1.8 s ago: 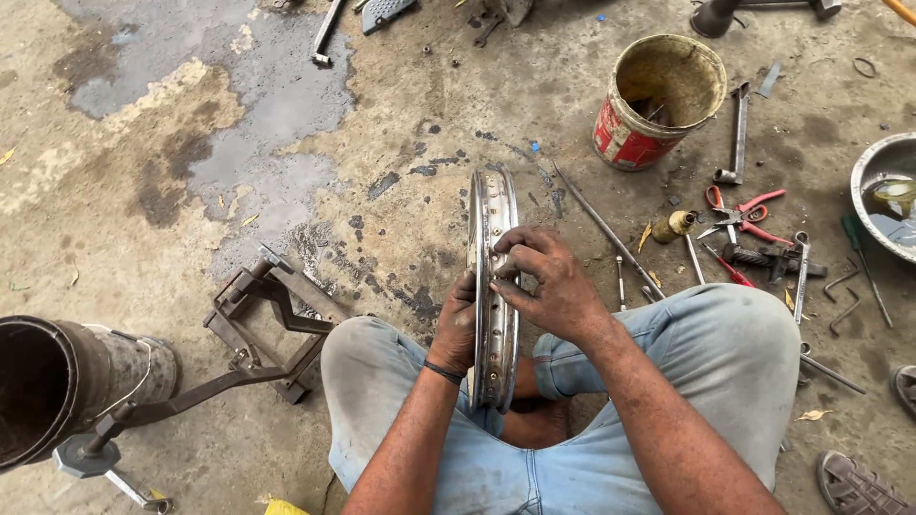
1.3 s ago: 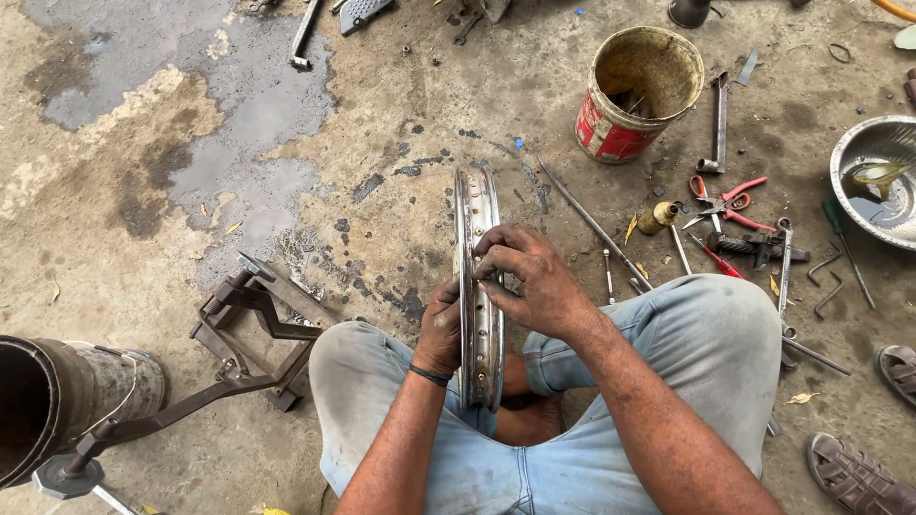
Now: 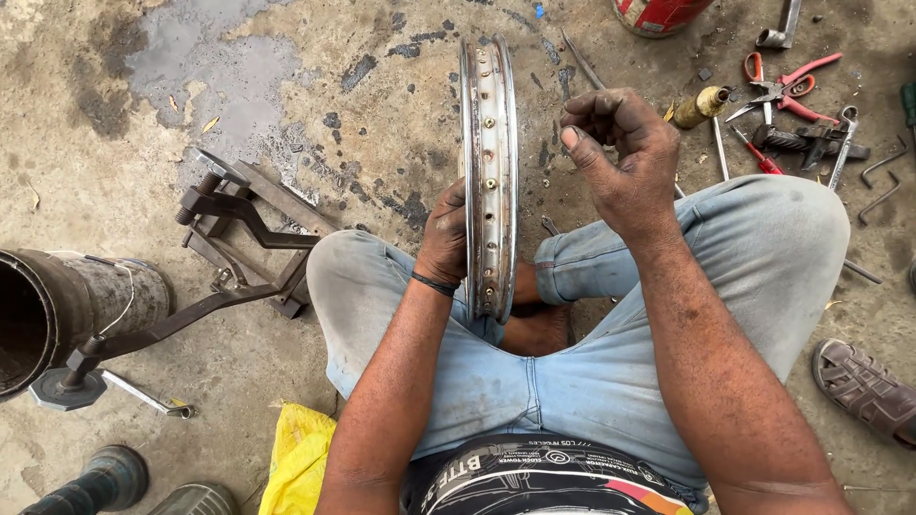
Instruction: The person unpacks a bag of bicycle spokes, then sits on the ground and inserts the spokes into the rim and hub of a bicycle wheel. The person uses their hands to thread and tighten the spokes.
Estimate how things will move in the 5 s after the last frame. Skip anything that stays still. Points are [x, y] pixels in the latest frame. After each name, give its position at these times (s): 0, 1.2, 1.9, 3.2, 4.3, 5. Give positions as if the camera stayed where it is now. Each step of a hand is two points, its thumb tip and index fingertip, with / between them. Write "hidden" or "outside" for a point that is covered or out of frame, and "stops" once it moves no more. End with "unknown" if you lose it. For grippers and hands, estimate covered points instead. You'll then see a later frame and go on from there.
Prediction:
spoked metal wheel: [488, 182] [486, 194] [486, 192] [371, 187] [423, 195] [431, 183]
flat metal spoke wrench: hidden hidden hidden [555, 248] hidden [533, 186]
left hand: [487, 204]/[495, 180] [477, 193]/[490, 165] [472, 169]/[483, 177] [248, 230]/[291, 236] [319, 217]/[364, 212] [375, 188]/[418, 195]
right hand: [569, 133]/[579, 115] [491, 188]/[493, 171] [483, 187]/[489, 158] [558, 261]/[570, 249] [661, 290]/[659, 287] [534, 180]/[521, 170]

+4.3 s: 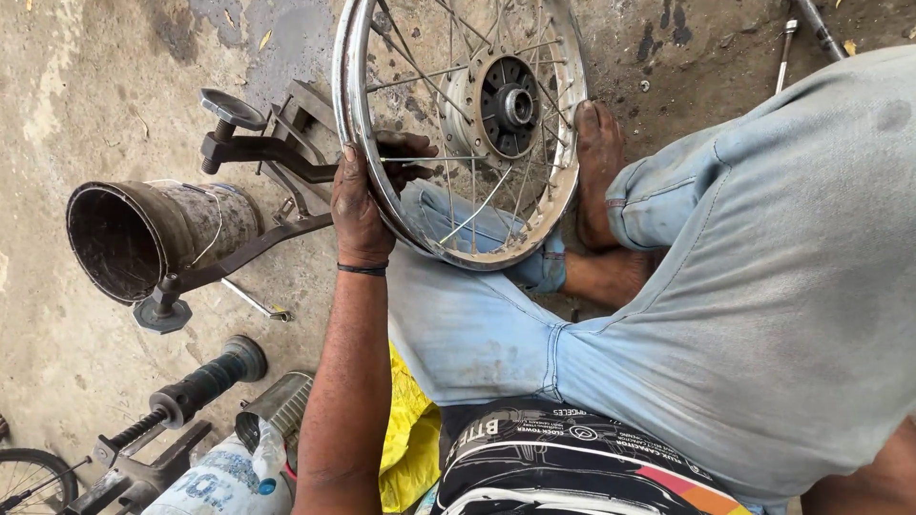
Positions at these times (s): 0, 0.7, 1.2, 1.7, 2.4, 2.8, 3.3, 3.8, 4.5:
spoked metal wheel: [465, 114] [467, 102] [504, 58] [537, 33] [547, 36] [565, 29] stops
flat metal spoke wrench: hidden [585, 109] [543, 55] [578, 11] [582, 13] outside [614, 55] [597, 84] [643, 9]
left hand: [344, 150]/[399, 138] [397, 114]/[455, 117] [477, 36]/[519, 41] [530, 8]/[573, 14] [549, 16]/[579, 13] [583, 5]/[618, 6] [570, 9]/[607, 14] [554, 25]/[591, 28] [573, 23]/[609, 23]
right hand: [794, 222]/[793, 217] [587, 100]/[568, 85] [538, 30]/[535, 32] outside/[570, 2] outside/[581, 4] outside [623, 18]/[637, 18] [619, 93]/[630, 108] outside

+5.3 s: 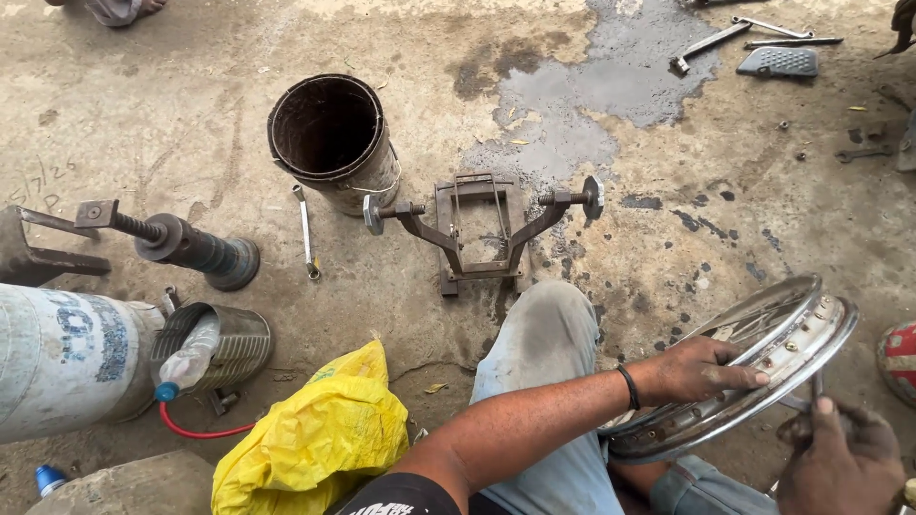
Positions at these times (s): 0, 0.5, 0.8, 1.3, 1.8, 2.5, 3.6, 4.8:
spoked metal wheel: [730, 369] [731, 375] [712, 367] [701, 365] [709, 370] [712, 376] [613, 308] [607, 302]
flat metal spoke wrench: [797, 405] [766, 415] [750, 420] [737, 415] [738, 424] [744, 434] hidden outside
left hand: [763, 381]/[755, 384] [765, 383]/[753, 391] [736, 366]/[720, 386] [727, 360]/[712, 379] [739, 367]/[733, 380] [766, 372]/[751, 383] [542, 255]/[547, 279] [529, 254]/[539, 273]
right hand: [811, 400]/[810, 402] [810, 374]/[809, 364] [754, 436]/[755, 440] [730, 438]/[735, 438] [748, 448]/[759, 456] [734, 434]/[726, 435] outside outside

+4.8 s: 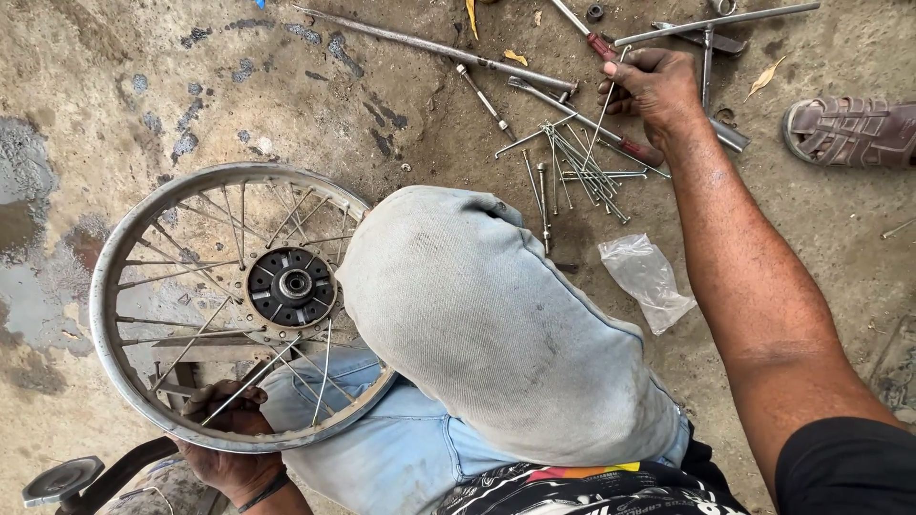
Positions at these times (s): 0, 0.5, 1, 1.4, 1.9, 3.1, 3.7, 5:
spoked metal wheel: [250, 306] [238, 301] [238, 301] [238, 301] [233, 306] [233, 299] stops
thin steel spoke: [605, 103] outside [283, 321] [306, 354] [622, 147] hidden hidden hidden
thin steel spoke: hidden hidden hidden hidden hidden hidden [601, 193] outside
left hand: [176, 435]/[213, 398] [96, 452]/[91, 445] [151, 406]/[114, 330] [233, 385]/[224, 339] [191, 407]/[132, 408] [178, 412]/[128, 417] [176, 413]/[122, 423] [145, 360]/[105, 343]
right hand: [611, 67]/[616, 64] [589, 5]/outside [401, 289]/[388, 285] [355, 350]/[353, 333] [620, 163]/[628, 156] [624, 163]/[624, 159] [606, 199]/[613, 194] outside

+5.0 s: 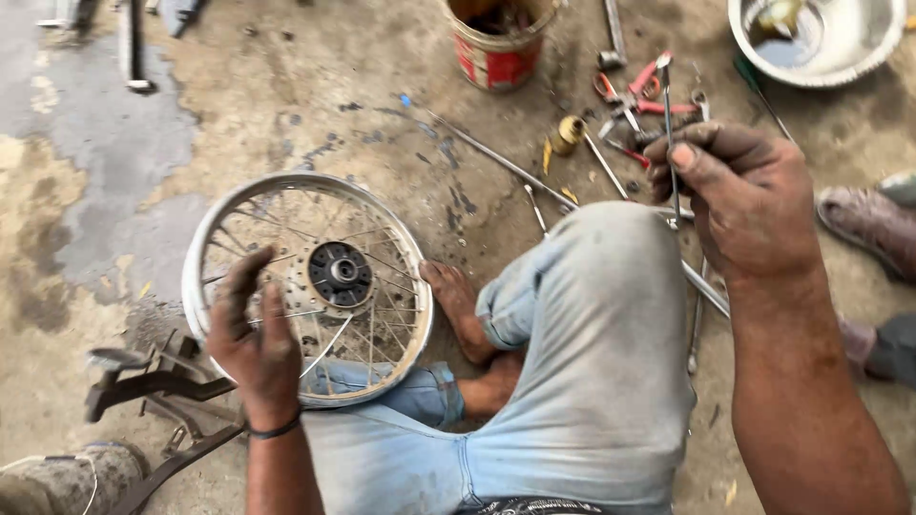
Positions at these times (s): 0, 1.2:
thin steel spoke: [670, 140] [419, 299]
left hand: [270, 284]/[257, 258] [352, 273]/[367, 251]
right hand: [680, 151]/[669, 148] [441, 311]/[457, 309]

